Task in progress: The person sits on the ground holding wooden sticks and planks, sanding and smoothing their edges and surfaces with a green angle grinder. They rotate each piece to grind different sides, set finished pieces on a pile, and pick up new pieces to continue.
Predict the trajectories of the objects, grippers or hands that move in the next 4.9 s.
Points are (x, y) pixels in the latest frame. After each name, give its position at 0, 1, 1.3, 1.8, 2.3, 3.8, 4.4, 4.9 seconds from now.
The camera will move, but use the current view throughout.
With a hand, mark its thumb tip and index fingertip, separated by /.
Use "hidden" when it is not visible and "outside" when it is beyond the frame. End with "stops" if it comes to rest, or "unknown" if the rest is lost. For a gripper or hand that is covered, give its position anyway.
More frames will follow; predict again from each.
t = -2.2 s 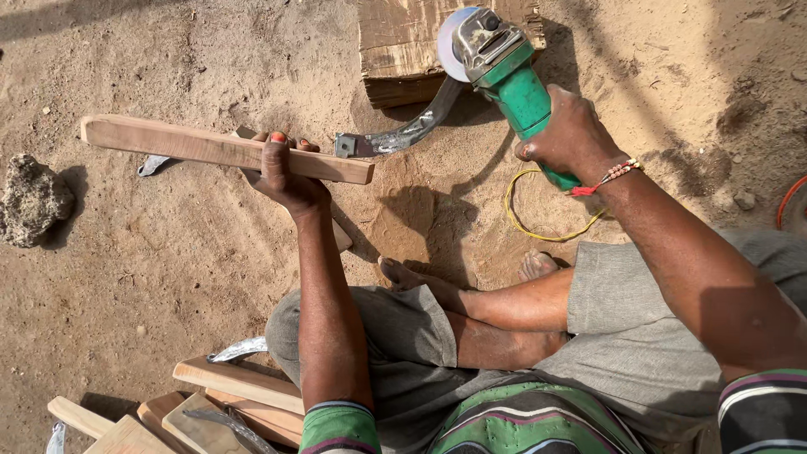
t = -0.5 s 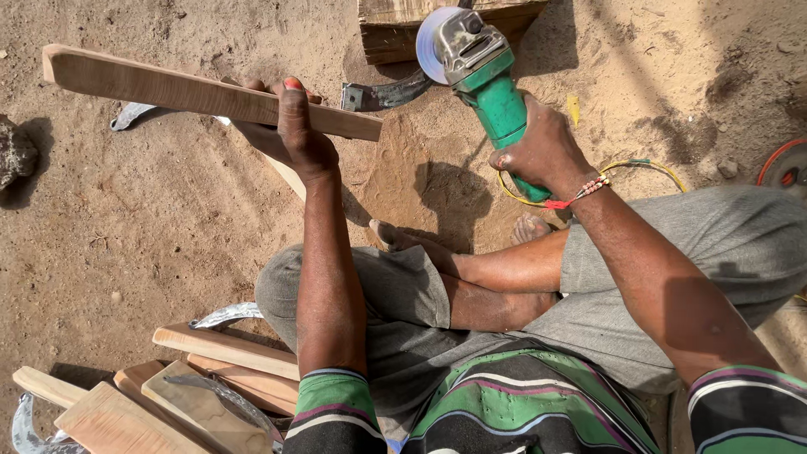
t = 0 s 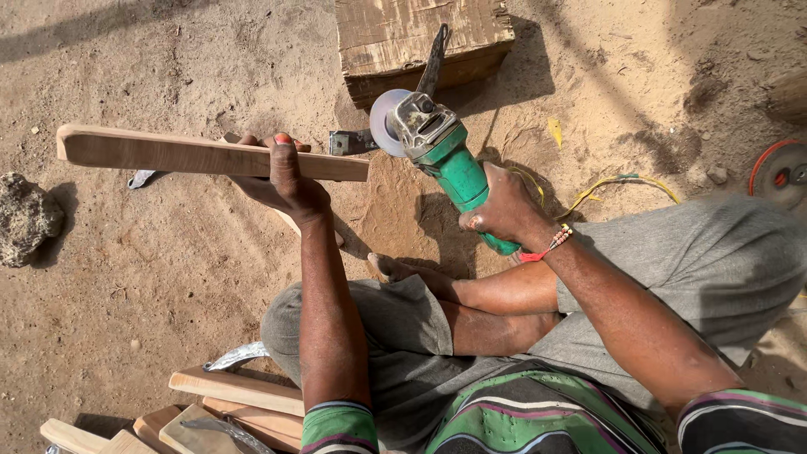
green angle grinder: (449, 164) (490, 104) (540, 18) (513, 103) (513, 81) (509, 38) (508, 130) (533, 42)
wide wooden plank with curved blade: (217, 156) (186, 145) (231, 145) (462, 241) (479, 243) (247, 158) (467, 259) (475, 255)
left hand: (280, 142)/(241, 139) (289, 129)/(250, 123) (358, 126)/(294, 98) (489, 248)/(489, 240) (491, 240)/(496, 230) (289, 142)/(248, 131) (481, 258)/(484, 250) (484, 241)/(486, 233)
right hand: (466, 215)/(480, 183) (498, 157)/(508, 120) (549, 75)/(559, 51) (553, 157)/(542, 126) (534, 135)/(544, 100) (527, 103)/(545, 59) (549, 174)/(544, 147) (545, 98)/(558, 66)

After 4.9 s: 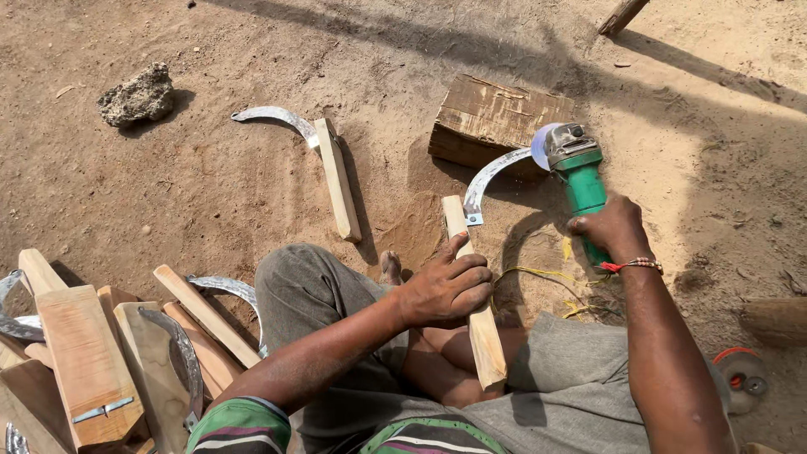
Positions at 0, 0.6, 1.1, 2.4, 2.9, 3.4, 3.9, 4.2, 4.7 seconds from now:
green angle grinder: (580, 183) (704, 178) (724, 189) (685, 232) (680, 224) (694, 207) (699, 183) (681, 184) (600, 192)
wide wooden plank with curved blade: (473, 290) (335, 89) (491, 66) hidden (238, 247) stops
pale wooden plank with curved blade: (337, 179) (337, 179) (337, 179) (337, 179) (328, 179) (342, 105) (445, 197) (450, 223) (473, 216)
left hand: (480, 296)/(486, 286) (480, 86)/(400, 47) (535, 0)/outside unknown
right hand: (573, 226)/(592, 210) (654, 215)/(658, 211) (674, 221)/(681, 212) (683, 225)/(675, 221) (671, 227)/(663, 227) (680, 215)/(683, 207) (661, 217)/(666, 205) (645, 219)/(651, 208) (583, 230)/(591, 216)

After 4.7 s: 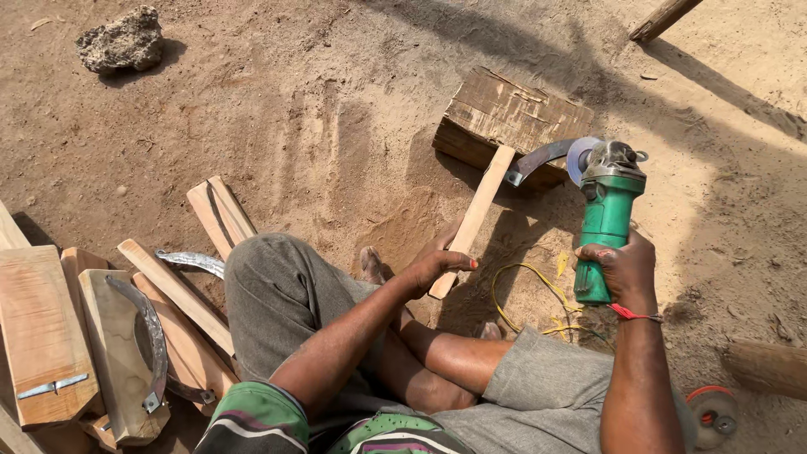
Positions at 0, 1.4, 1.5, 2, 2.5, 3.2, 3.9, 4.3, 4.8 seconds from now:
green angle grinder: (607, 212) (583, 193) (571, 194) (587, 185) (581, 179) (579, 185) (585, 183) (533, 191) (553, 166)
pale wooden plank with curved blade: (473, 221) (483, 220) (480, 221) (476, 218) (477, 223) (492, 261) (502, 290) (492, 296) (473, 293)
left hand: (472, 265)/(465, 219) (480, 266)/(478, 226) (478, 266)/(474, 226) (475, 258)/(476, 245) (479, 260)/(476, 258) (499, 305)/(487, 266) (491, 329)/(468, 295) (466, 324)/(462, 334) (447, 303)/(452, 326)
right hand: (583, 249)/(593, 235) (569, 244)/(601, 203) (565, 245)/(593, 205) (569, 235)/(602, 197) (570, 227)/(604, 195) (566, 232)/(601, 203) (570, 234)/(605, 210) (537, 249)/(560, 220) (539, 227)/(566, 195)

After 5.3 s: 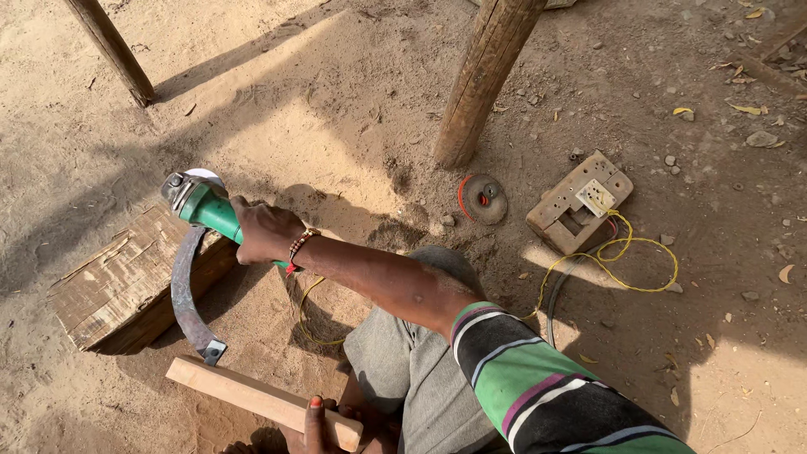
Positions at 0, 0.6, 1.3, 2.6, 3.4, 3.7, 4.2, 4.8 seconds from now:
green angle grinder: (212, 212) (202, 216) (212, 242) (243, 239) (229, 241) (227, 250) (233, 254) (223, 279)
pale wooden plank with curved blade: (265, 401) (231, 385) (282, 401) (271, 374) (245, 379) (243, 381) (238, 385) (240, 373)
left hand: (308, 382)/(336, 379) (303, 363)/(328, 363) (300, 416)/(338, 403) (286, 379)/(317, 366) (250, 395)/(296, 376) (248, 396)/(292, 379) (245, 399)/(291, 386) (282, 394)/(245, 376)
right hand: (252, 258)/(243, 213) (243, 266)/(231, 218) (270, 260)/(249, 227) (285, 260)/(265, 219) (276, 271)/(261, 231) (276, 279)/(259, 240) (283, 284)/(262, 242) (272, 285)/(245, 252)

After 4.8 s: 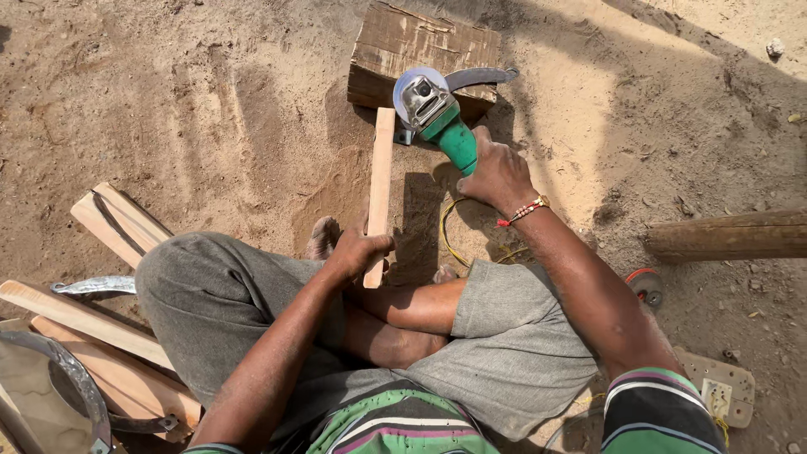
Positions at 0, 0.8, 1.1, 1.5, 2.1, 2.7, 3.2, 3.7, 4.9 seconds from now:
green angle grinder: (449, 134) (475, 108) (477, 108) (461, 121) (484, 104) (472, 108) (514, 100) (516, 92) (518, 118)
pale wooden plank with curved blade: (380, 197) (394, 177) (387, 174) (385, 175) (402, 167) (384, 182) (394, 200) (404, 204) (406, 225)
left hand: (389, 242)/(373, 201) (409, 207)/(406, 194) (401, 201)/(407, 204) (402, 186)/(405, 208) (424, 191)/(418, 194) (399, 214)/(373, 178) (412, 237)/(382, 192) (428, 247)/(386, 212) (431, 265)/(389, 223)
right hand: (466, 176)/(482, 136) (478, 163)/(502, 119) (472, 164)/(499, 121) (464, 170)/(486, 124) (471, 151)/(498, 116) (467, 156)/(491, 110) (492, 141)/(523, 94) (486, 130)/(519, 94) (509, 167)/(540, 129)

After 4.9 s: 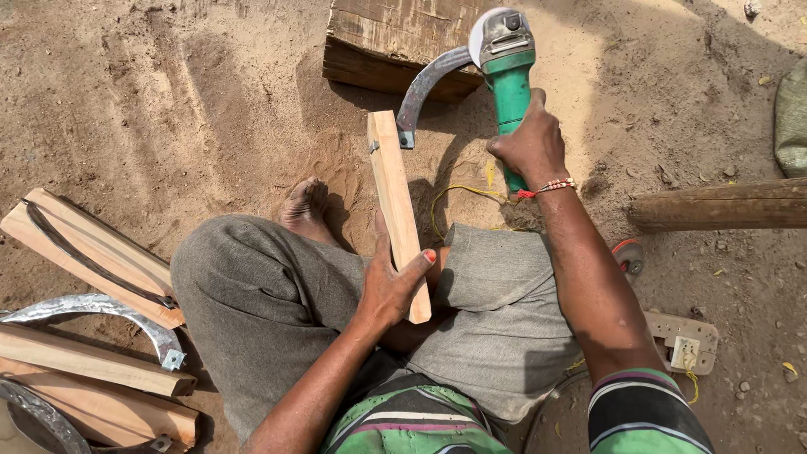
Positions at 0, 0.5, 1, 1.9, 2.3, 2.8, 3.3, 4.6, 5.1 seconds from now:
green angle grinder: (508, 88) (508, 93) (509, 92) (467, 101) (454, 130) (453, 124) (468, 100) (471, 95) (500, 85)
pale wooden plank with curved blade: (398, 214) (415, 216) (412, 213) (386, 202) (379, 199) (382, 204) (392, 217) (390, 234) (379, 215)
left hand: (429, 258)/(379, 211) (444, 246)/(400, 217) (433, 236)/(405, 204) (398, 226)/(401, 237) (384, 218)/(394, 240) (387, 221)/(398, 236) (402, 234)/(416, 250) (401, 251)/(423, 270) (382, 214)/(408, 242)
right hand: (500, 142)/(532, 100) (497, 144)/(530, 107) (485, 146)/(517, 109) (458, 164)/(481, 122) (455, 174)/(475, 128) (451, 171)/(472, 124) (456, 162)/(478, 124) (455, 152)/(481, 119) (481, 133)/(502, 104)

